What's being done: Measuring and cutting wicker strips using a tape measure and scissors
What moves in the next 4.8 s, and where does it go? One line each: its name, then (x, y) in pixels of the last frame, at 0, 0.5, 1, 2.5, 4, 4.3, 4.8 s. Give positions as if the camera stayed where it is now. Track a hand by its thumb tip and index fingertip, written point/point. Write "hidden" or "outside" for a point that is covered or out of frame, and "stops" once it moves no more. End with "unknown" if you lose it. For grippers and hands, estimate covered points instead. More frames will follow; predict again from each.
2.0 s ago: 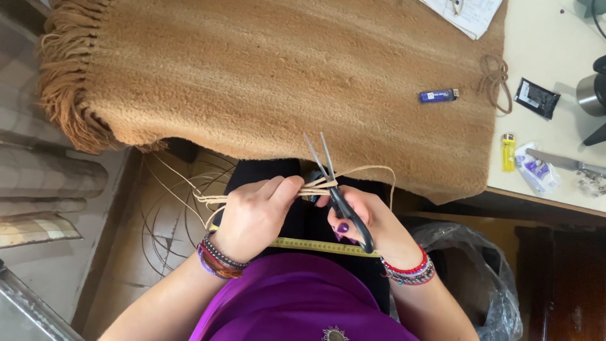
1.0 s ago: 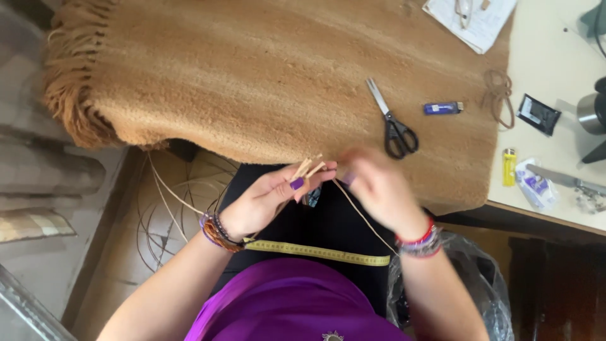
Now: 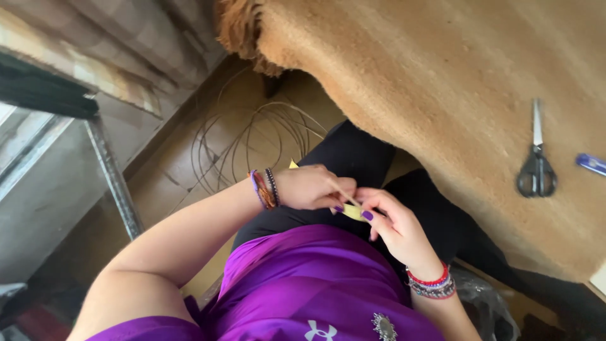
yellow tape measure: (351, 211) (396, 221) (414, 235) (402, 250) (420, 261) (419, 260) (411, 258)
long wicker strip: (347, 194) (431, 240) (409, 222) (401, 243) (412, 254) (410, 253) (401, 249)
left hand: (345, 209)/(344, 207) (357, 189)/(349, 187) (398, 224)/(401, 219) (398, 243)/(383, 243) (358, 210)/(335, 213) (335, 192)/(324, 201) (312, 170)/(307, 177)
right hand: (366, 213)/(362, 218) (461, 275)/(453, 276) (430, 256)/(422, 258) (416, 258)/(405, 254) (476, 307)/(466, 304) (488, 321)/(477, 318) (497, 340)/(485, 335)

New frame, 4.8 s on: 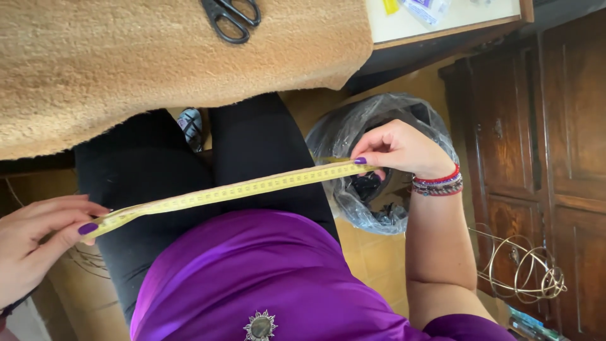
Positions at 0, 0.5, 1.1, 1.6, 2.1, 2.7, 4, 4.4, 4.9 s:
yellow tape measure: (232, 191) (231, 193) (234, 184) (166, 210) stops
long wicker strip: (232, 187) (231, 188) (241, 176) (195, 149) (148, 156) (139, 166) (153, 159) (168, 163) (171, 171)
left hand: (85, 225)/(102, 228) (78, 227)/(90, 248) (192, 187)/(195, 165) (179, 158)/(199, 174) (160, 159)/(149, 150) (122, 150)/(126, 148) (34, 204)/(57, 175) (117, 194)/(125, 202) (180, 183)/(172, 165)
right hand: (359, 161)/(351, 166) (363, 159)/(356, 165) (334, 162)/(329, 162) (200, 155)/(198, 165) (167, 168)/(146, 168) (155, 174)/(142, 186) (285, 127)/(283, 137) (236, 142)/(233, 148) (183, 169)/(189, 174)

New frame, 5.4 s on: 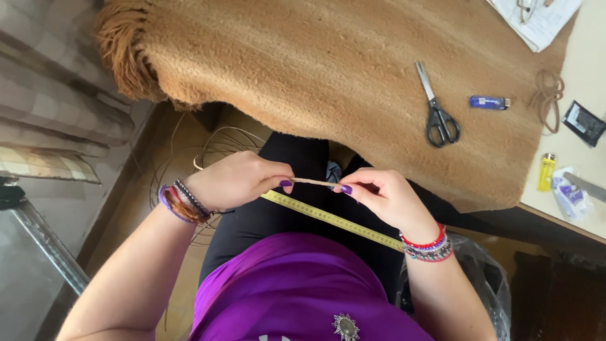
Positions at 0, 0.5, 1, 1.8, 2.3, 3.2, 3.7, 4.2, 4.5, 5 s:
yellow tape measure: (327, 217) (327, 217) (325, 217) (357, 229) (368, 222) (360, 205) (337, 191) (381, 223) (377, 214) (374, 214)
long wicker strip: (314, 182) (291, 159) (288, 172) (350, 188) (342, 182) (321, 177) (330, 184) (291, 193) (367, 208) (366, 208)
left hand: (286, 177)/(289, 184) (272, 155)/(265, 129) (330, 213)/(325, 205) (309, 211)/(311, 211) (329, 203)/(331, 200) (348, 193)/(347, 195) (270, 144)/(267, 148) (374, 211)/(375, 210) (349, 198)/(345, 197) (340, 193)/(332, 194)
right hand: (344, 190)/(338, 192) (326, 170)/(322, 170) (337, 195)/(333, 192) (411, 224)/(404, 222) (390, 214)/(382, 218) (368, 210)/(367, 199) (402, 224)/(396, 223) (384, 221)/(377, 216) (399, 221)/(391, 216) (398, 225)/(392, 219)

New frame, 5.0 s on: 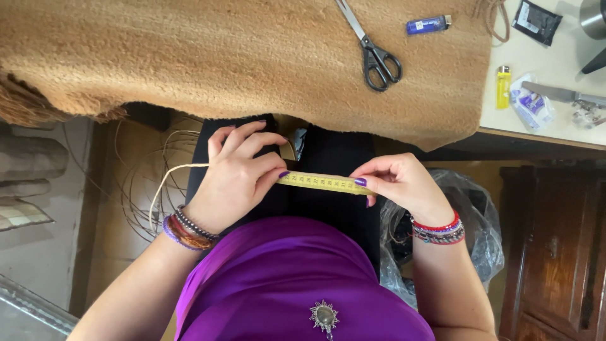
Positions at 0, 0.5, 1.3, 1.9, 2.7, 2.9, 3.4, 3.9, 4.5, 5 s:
black-handled scissors: (370, 47) (370, 47) (370, 47) (370, 47) (371, 52) (370, 106) (321, 177) (310, 190) (313, 60) (318, 64)
yellow tape measure: (322, 182) (313, 176) (326, 173) (321, 182) (336, 164) stops
long wicker strip: (320, 175) (311, 170) (308, 165) (252, 183) (305, 104) (298, 100) (319, 158) (306, 167) (286, 144) (306, 142)
left hand: (286, 168)/(278, 171) (256, 159)/(250, 162) (298, 175)/(305, 156) (314, 175)/(311, 181) (288, 109)/(289, 108) (276, 109)/(281, 107) (296, 163)/(306, 167) (286, 183)/(285, 204) (273, 137)/(280, 158) (300, 138)/(304, 130)
right hand: (360, 183)/(352, 178) (376, 184)/(369, 182) (361, 182)/(356, 177) (326, 181)/(321, 175) (388, 87)/(394, 51) (363, 139)/(364, 110) (316, 218)/(310, 183) (311, 221)/(305, 211) (341, 87)/(333, 73) (320, 155)/(301, 152)

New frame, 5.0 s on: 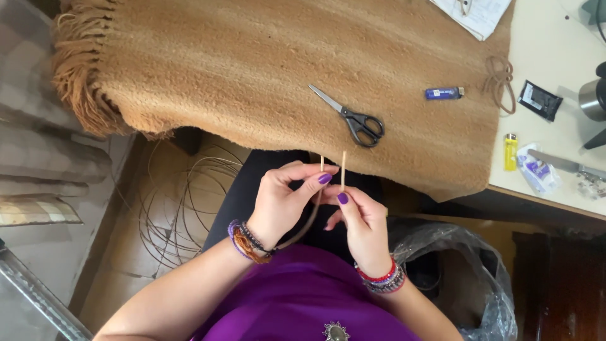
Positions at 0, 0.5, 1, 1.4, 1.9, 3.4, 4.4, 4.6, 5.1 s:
long wicker strip: (331, 180) (332, 192) (307, 184) (352, 218) (345, 223) (345, 196) (343, 215) (333, 197) (345, 208)
left hand: (328, 176)/(332, 170) (339, 187)/(341, 181) (226, 124)/(230, 118) (342, 227)/(337, 227) (333, 235)/(333, 174) (311, 205)/(314, 206) (349, 246)/(355, 180) (286, 195)/(279, 207) (327, 212)/(324, 214)
right hand: (342, 193)/(325, 189) (337, 207)/(324, 213) (406, 219)/(397, 229) (378, 223)/(371, 224) (389, 232)/(387, 233) (419, 211)/(412, 210) (357, 219)/(359, 222) (401, 210)/(395, 214) (364, 210)/(360, 214)

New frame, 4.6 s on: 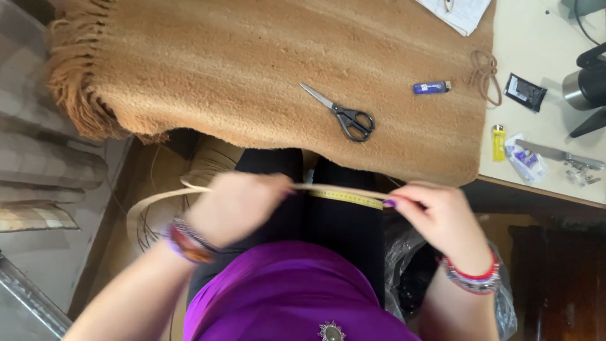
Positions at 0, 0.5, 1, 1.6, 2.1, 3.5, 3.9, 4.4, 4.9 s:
long wicker strip: (327, 189) (339, 200) (331, 206) (335, 196) (307, 154) (299, 164) (308, 160) (317, 156) (313, 173)
left hand: (281, 189)/(274, 201) (321, 204)/(319, 207) (335, 222)/(339, 195) (328, 202)/(327, 202) (286, 169)/(289, 182) (291, 175)/(301, 187) (302, 167)/(315, 181) (315, 157)/(332, 150) (301, 148)/(317, 155)
right hand: (394, 199)/(388, 203) (357, 201)/(354, 205) (338, 209)/(339, 213) (342, 195)/(345, 199) (355, 134)/(356, 114) (349, 158)/(361, 123) (319, 174)/(316, 162) (320, 183)/(309, 186) (319, 187)/(312, 211)

